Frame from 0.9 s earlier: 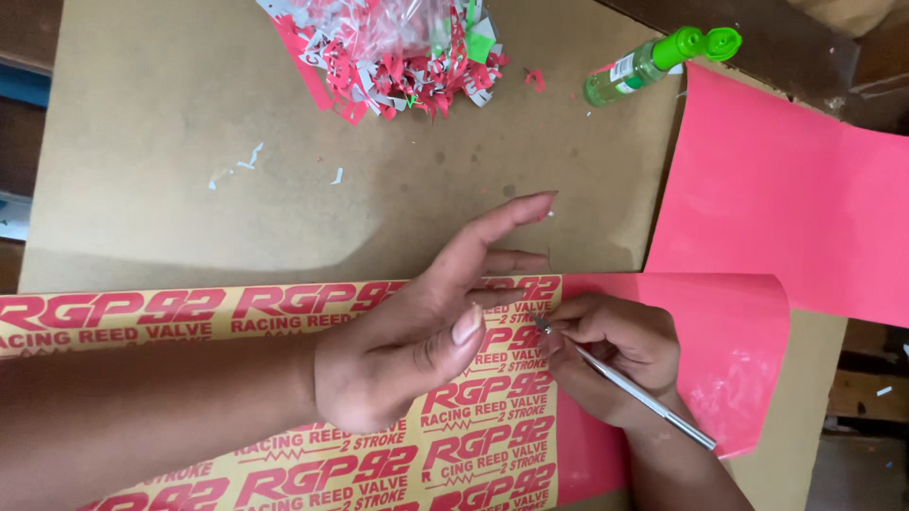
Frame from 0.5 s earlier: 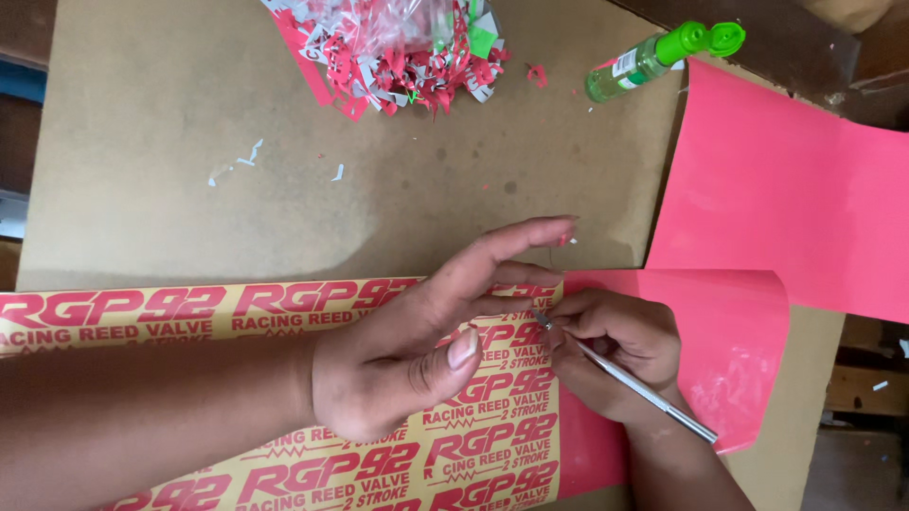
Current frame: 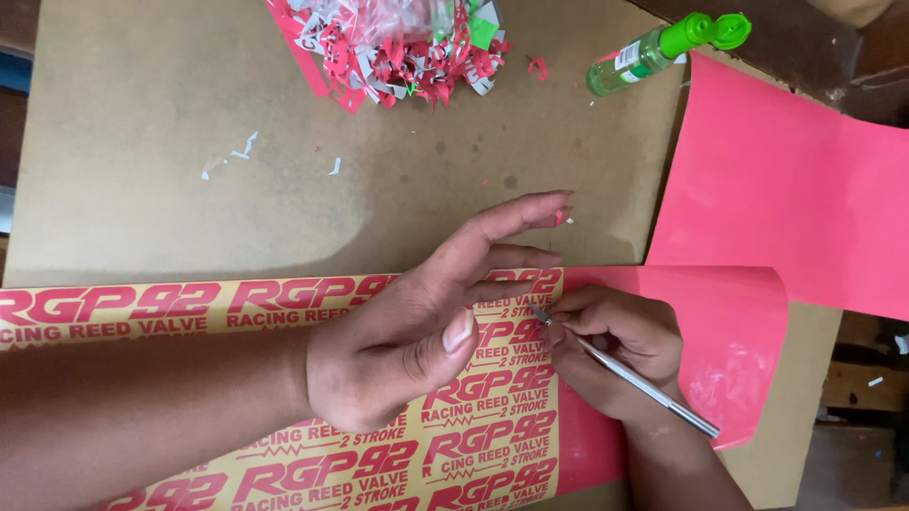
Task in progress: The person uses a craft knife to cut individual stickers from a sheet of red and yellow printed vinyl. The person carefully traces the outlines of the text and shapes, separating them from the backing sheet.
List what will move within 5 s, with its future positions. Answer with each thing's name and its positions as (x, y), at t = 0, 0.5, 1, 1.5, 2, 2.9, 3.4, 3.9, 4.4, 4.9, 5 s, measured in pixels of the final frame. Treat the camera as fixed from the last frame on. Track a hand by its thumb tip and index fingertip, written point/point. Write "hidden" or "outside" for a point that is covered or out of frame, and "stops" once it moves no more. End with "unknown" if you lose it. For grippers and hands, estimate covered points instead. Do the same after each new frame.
silver craft knife: (629, 373) (632, 375) (632, 385) (641, 390) (633, 392) (633, 385) (630, 386) (634, 385) (630, 383) (636, 381) (642, 384)
left hand: (469, 324)/(555, 209) (483, 337)/(560, 218) (490, 340)/(559, 220) (489, 316)/(555, 202) (496, 313)/(553, 198) stops
right hand: (550, 328)/(571, 339) (551, 330)/(578, 343) (568, 342)/(580, 337) (573, 334)/(596, 347) (552, 341)/(580, 353) (551, 336)/(579, 349) (551, 336)/(575, 348) (553, 333)/(581, 349) (553, 335)/(576, 348) (555, 332)/(576, 343) (567, 331)/(595, 349)

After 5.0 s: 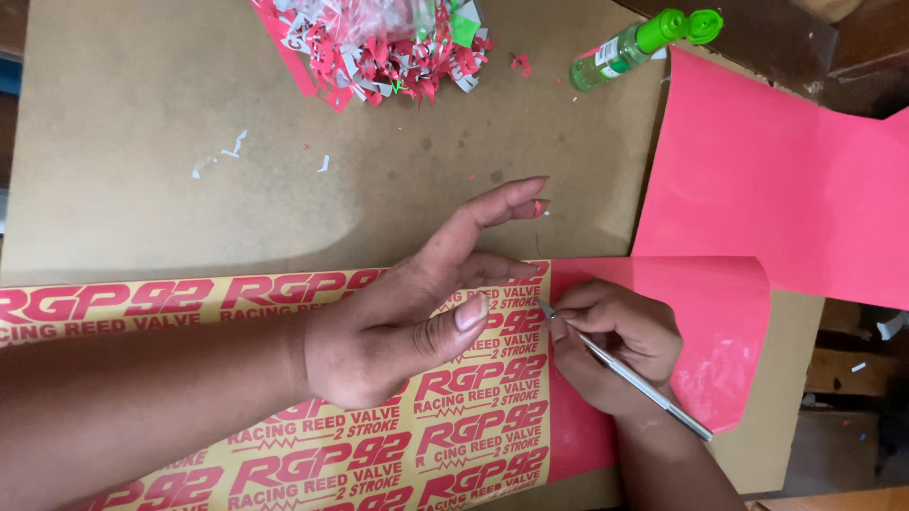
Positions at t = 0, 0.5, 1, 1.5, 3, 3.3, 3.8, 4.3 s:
left hand: (482, 303)/(535, 189) (480, 298)/(530, 180) (476, 284)/(522, 174) (479, 281)/(521, 173) (480, 290)/(526, 178) (483, 288)/(524, 180) (479, 283)/(523, 176) (476, 281)/(520, 173)
right hand: (554, 323)/(581, 339) (543, 320)/(558, 318) (559, 324)/(580, 331) (537, 331)/(559, 339) (533, 329)/(556, 338) (537, 327)/(564, 339) (552, 320)/(571, 323) (575, 315)/(594, 318)

